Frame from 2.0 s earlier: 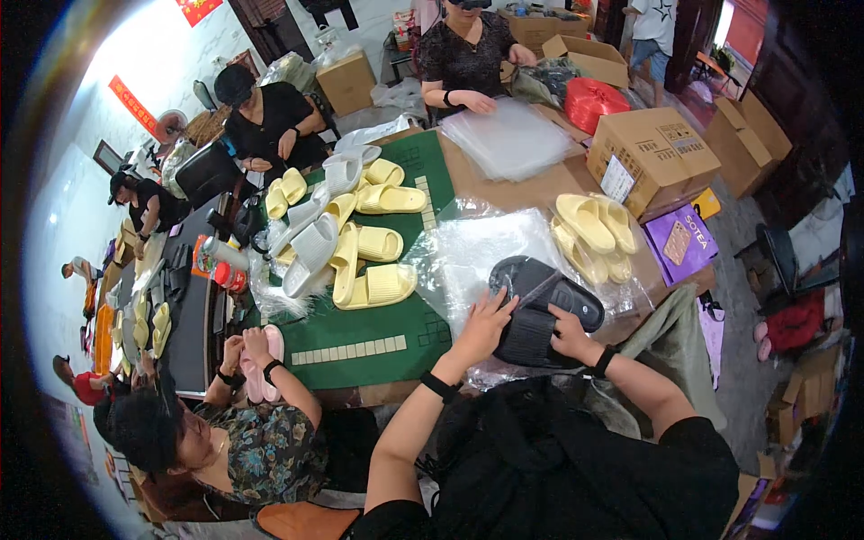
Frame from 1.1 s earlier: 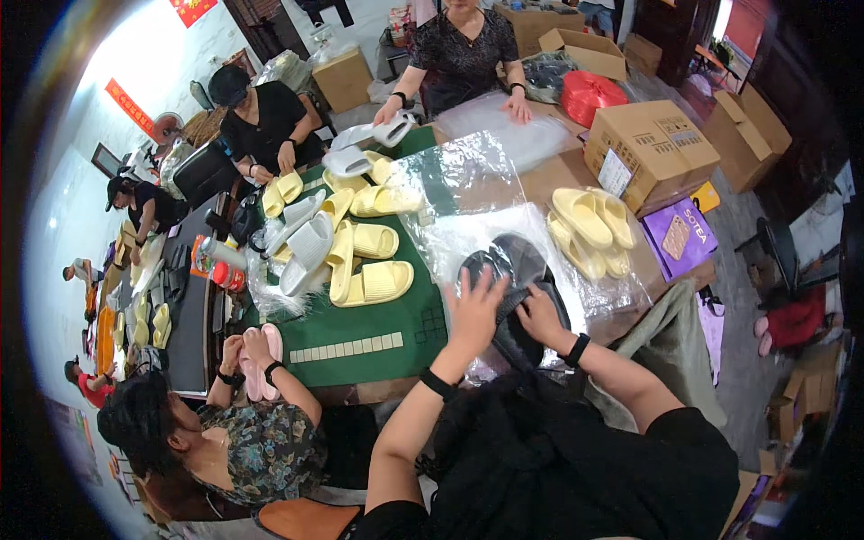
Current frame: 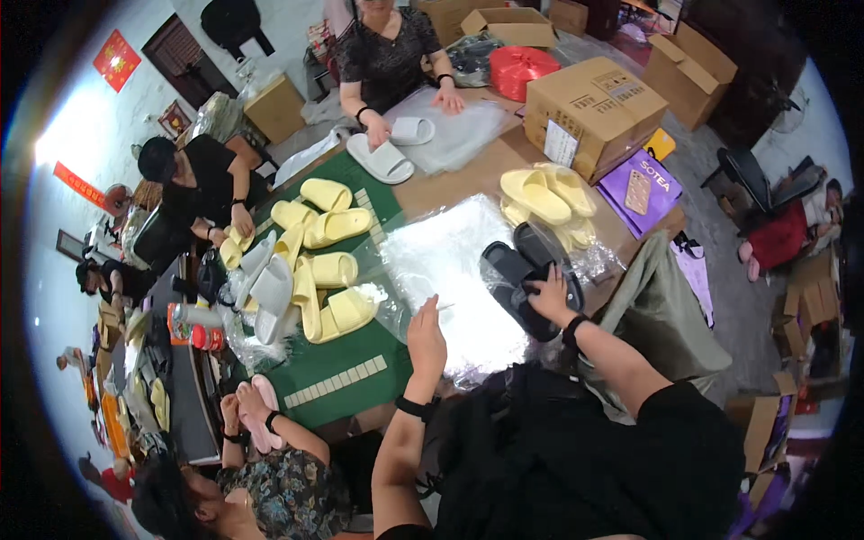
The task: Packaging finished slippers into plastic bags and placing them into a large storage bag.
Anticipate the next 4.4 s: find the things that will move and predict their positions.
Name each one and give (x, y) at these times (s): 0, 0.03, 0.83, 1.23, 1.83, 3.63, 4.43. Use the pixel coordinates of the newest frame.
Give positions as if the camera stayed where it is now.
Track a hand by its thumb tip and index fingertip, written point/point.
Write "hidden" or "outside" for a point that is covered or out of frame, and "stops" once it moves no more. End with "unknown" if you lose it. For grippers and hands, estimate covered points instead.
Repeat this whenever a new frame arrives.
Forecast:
pair of black slippers: (529, 278) (530, 279) (517, 318) (481, 307) (450, 301) (428, 228) (529, 173)
clear plastic bag: (425, 277) (427, 280) (431, 273) (435, 282) (425, 298) (429, 239) (533, 179)
left hand: (432, 320)/(434, 300) (434, 319)/(435, 299) (464, 307)/(463, 285) (484, 330)/(495, 303) (454, 297)/(453, 274) (482, 335)/(483, 310) (388, 338)/(383, 330)
right hand: (529, 291)/(530, 283) (529, 287)/(530, 278) (534, 317)/(530, 316) (486, 321)/(489, 313) (486, 333)/(479, 308) (488, 199)/(471, 205) (570, 178)/(558, 181)

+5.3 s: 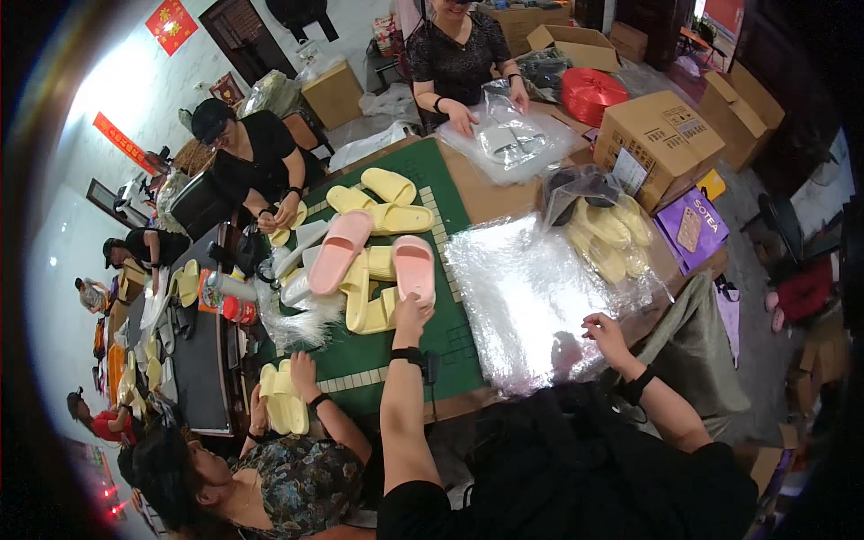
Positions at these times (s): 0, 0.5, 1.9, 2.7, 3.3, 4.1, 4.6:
pair of pink slippers: (381, 261) (448, 259) (552, 274) (530, 273) (522, 271) (543, 303) (633, 323)
left hand: (417, 298)/(415, 295) (444, 322)/(440, 298) (505, 304)/(530, 302) (539, 363)/(533, 349) (525, 378)/(532, 356) (532, 375)/(528, 355) (500, 353)/(504, 335)
right hand: (587, 324)/(585, 322) (486, 295)/(478, 276) (517, 268)/(507, 284) (522, 295)/(519, 279) (524, 289)/(525, 287) (543, 306)/(539, 304) (606, 358)/(587, 349)

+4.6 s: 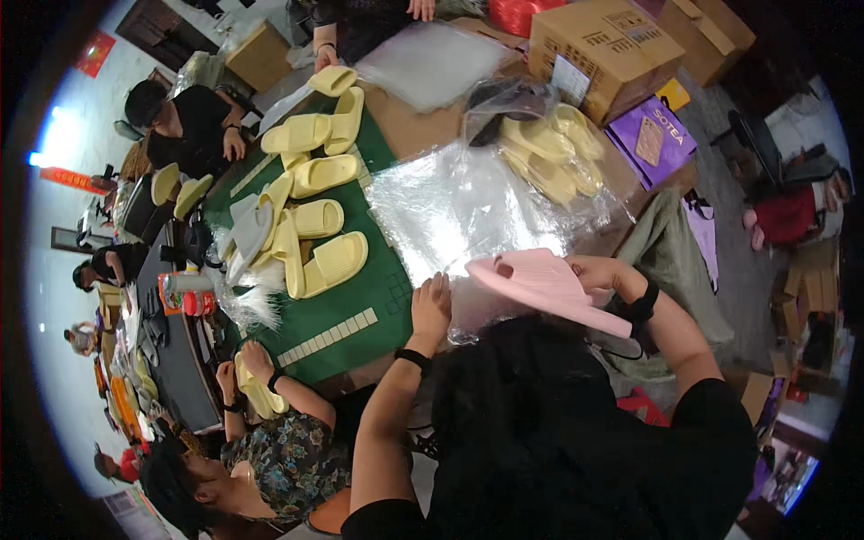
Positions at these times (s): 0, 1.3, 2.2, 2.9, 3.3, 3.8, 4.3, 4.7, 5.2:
pair of black slippers: (505, 105) (505, 105) (505, 105) (505, 105) (501, 103) (470, 133) (418, 190) (426, 184) (466, 230)
pair of pink slippers: (543, 288) (498, 223) (460, 225) (442, 225) (461, 230) (492, 233) (498, 265) (514, 277) (443, 313)
bagged pair of yellow slippers: (553, 136) (553, 136) (553, 136) (551, 134) (545, 136) (520, 86) (450, 174) (479, 185) (515, 244)
bagged pair of yellow slippers: (551, 173) (551, 173) (551, 173) (551, 173) (551, 173) (551, 173) (551, 173) (554, 160) (589, 243)
clear plastic bag: (510, 111) (510, 111) (510, 111) (510, 111) (508, 106) (476, 136) (419, 192) (423, 188) (465, 241)
clear plastic bag: (459, 236) (517, 226) (459, 227) (448, 238) (467, 240) (483, 238) (498, 270) (513, 279) (450, 320)
left hand: (447, 295)/(448, 275) (526, 314)/(540, 289) (472, 260)/(478, 279) (432, 273)/(437, 271) (445, 260)/(447, 256) (428, 178)/(465, 195) (445, 232)/(450, 227) (470, 244)/(475, 242) (518, 333)/(514, 323)
right hand: (559, 296)/(538, 286) (475, 249)/(471, 236) (522, 110)/(561, 135) (513, 111)/(512, 137) (541, 112)/(545, 108) (483, 168)/(469, 160) (579, 175)/(591, 163) (607, 174)/(613, 167) (575, 346)/(575, 290)

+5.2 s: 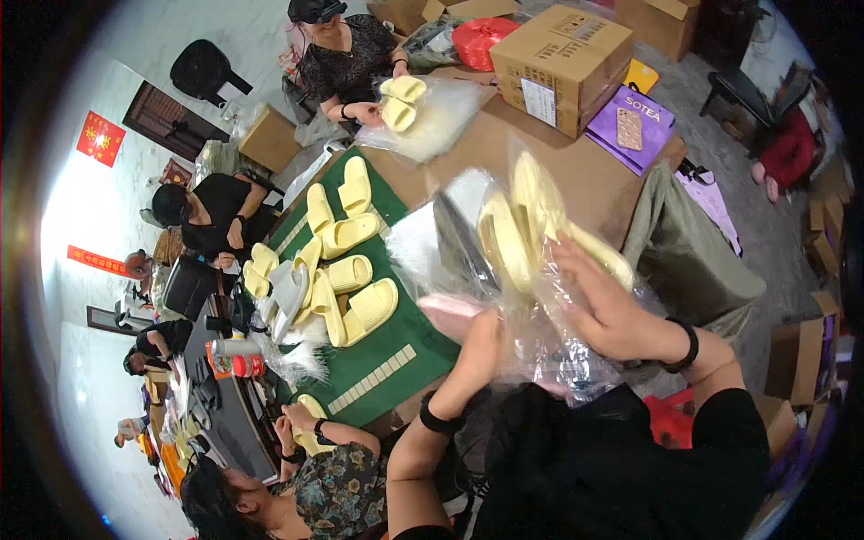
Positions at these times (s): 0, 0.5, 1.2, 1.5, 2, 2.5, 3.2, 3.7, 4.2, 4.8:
pair of black slippers: (459, 243) (495, 300) (617, 333) (633, 326) (654, 316) (661, 290) (699, 302) (691, 299) (685, 262) (716, 211)
pair of pink slippers: (455, 317) (509, 364) (628, 386) (636, 412) (645, 362) (642, 334) (683, 355) (645, 335) (611, 255) (638, 258)
bagged pair of yellow slippers: (505, 246) (549, 311) (646, 328) (651, 362) (689, 325) (703, 318) (724, 361) (717, 369) (668, 313) (683, 247)
bagged pair of yellow slippers: (560, 223) (629, 301) (722, 318) (715, 332) (722, 320) (716, 367) (703, 418) (697, 406) (659, 363) (676, 324)
clear plastic bag: (459, 251) (497, 307) (624, 339) (638, 328) (655, 314) (662, 284) (699, 302) (693, 301) (688, 264) (721, 220)
clear plastic bag: (459, 319) (511, 367) (628, 387) (634, 412) (644, 355) (646, 328) (685, 354) (650, 336) (611, 249) (636, 256)
large green woven sack: (686, 256) (686, 256) (686, 256) (686, 256) (686, 256) (686, 256) (686, 256) (672, 261) (689, 252) (682, 301)
left hand: (525, 321)/(522, 315) (573, 385)/(576, 366) (678, 400)/(682, 391) (682, 437)/(692, 424) (703, 397)/(706, 391) (711, 344)/(716, 346) (688, 301)/(685, 285) (590, 329)/(592, 313) (596, 348)/(595, 350) (601, 358)/(603, 359)
right hand: (570, 313)/(552, 261) (571, 431)/(579, 383) (696, 386)/(699, 358) (700, 412)/(699, 393) (711, 389)/(721, 356) (714, 368)/(720, 352) (725, 399)/(729, 390) (728, 388)/(731, 379) (709, 339)/(706, 333) (731, 293)/(723, 283)

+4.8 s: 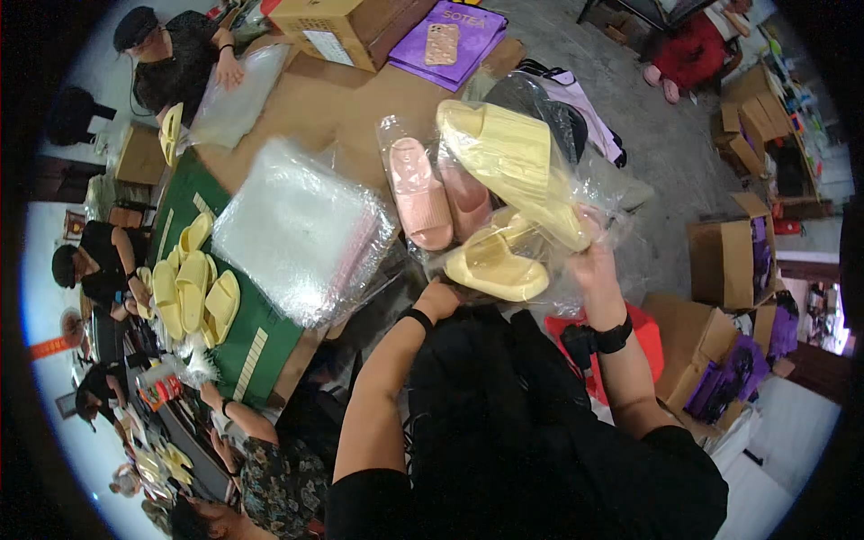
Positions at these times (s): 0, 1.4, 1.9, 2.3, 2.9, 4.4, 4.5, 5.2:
pair of pink slippers: (437, 192) (474, 245) hidden hidden hidden hidden hidden hidden
bagged pair of yellow slippers: (510, 165) (519, 249) hidden hidden hidden hidden hidden hidden
bagged pair of yellow slippers: (499, 263) (517, 271) hidden hidden hidden hidden hidden hidden
pair of yellow slippers: hidden (179, 297) (179, 297) (179, 297) (179, 297) (170, 226) (173, 223) (310, 211)
clear plastic bag: (435, 189) (474, 245) hidden hidden hidden hidden hidden hidden
large green woven sack: (540, 223) (430, 178) stops
left hand: (457, 298)/(462, 297) (472, 298)/(470, 303) (389, 312)/(384, 301) (163, 506)/(146, 494) (218, 301)/(198, 283) (199, 302)/(189, 297) (210, 298)/(197, 292) (361, 286)/(350, 268)
right hand: (583, 214)/(573, 201) (499, 265)/(500, 253) (414, 268)/(424, 260) (326, 294)/(324, 283) (317, 283)/(310, 275) (193, 263)/(189, 232) (198, 255)/(195, 225) (339, 174)/(340, 157)

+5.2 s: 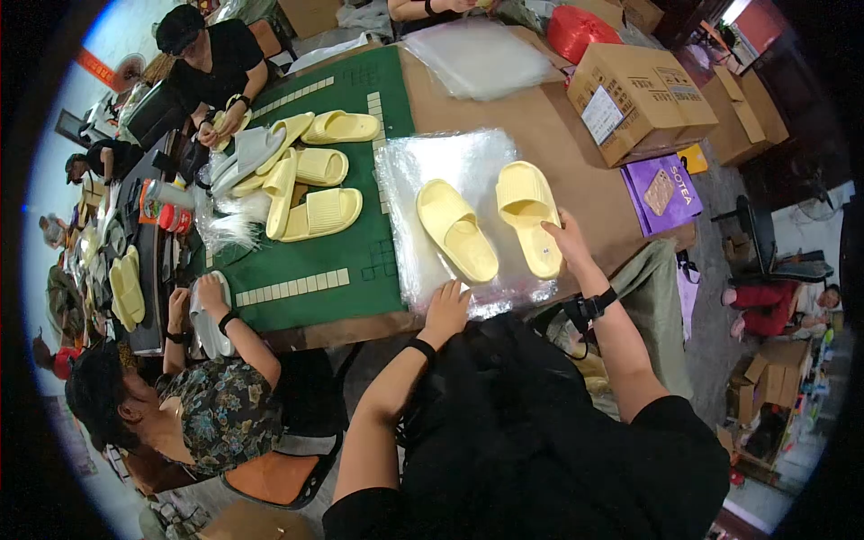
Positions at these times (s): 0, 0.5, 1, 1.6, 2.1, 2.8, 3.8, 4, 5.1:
pair of yellow slippers: (493, 225) (469, 219) (468, 213) (554, 280) (538, 256) (528, 230) (521, 256) (540, 259) (564, 195)
clear plastic bag: (459, 223) (459, 223) (459, 223) (464, 221) (458, 213) (460, 192) (472, 215) (476, 221) (568, 216)
left hand: (464, 311)/(468, 290) (463, 311)/(472, 294) (465, 308)/(469, 291) (459, 264)/(479, 231) (483, 249)/(483, 221) (514, 272)/(531, 244) (450, 208)/(453, 189) (485, 245)/(500, 220) (538, 330)/(559, 306)
right hand: (544, 223)/(548, 208) (465, 253)/(464, 239) (472, 230)/(469, 215) (572, 288)/(557, 272) (538, 272)/(538, 261) (528, 257)/(531, 239) (531, 265)/(526, 252) (537, 266)/(541, 261) (577, 203)/(583, 187)

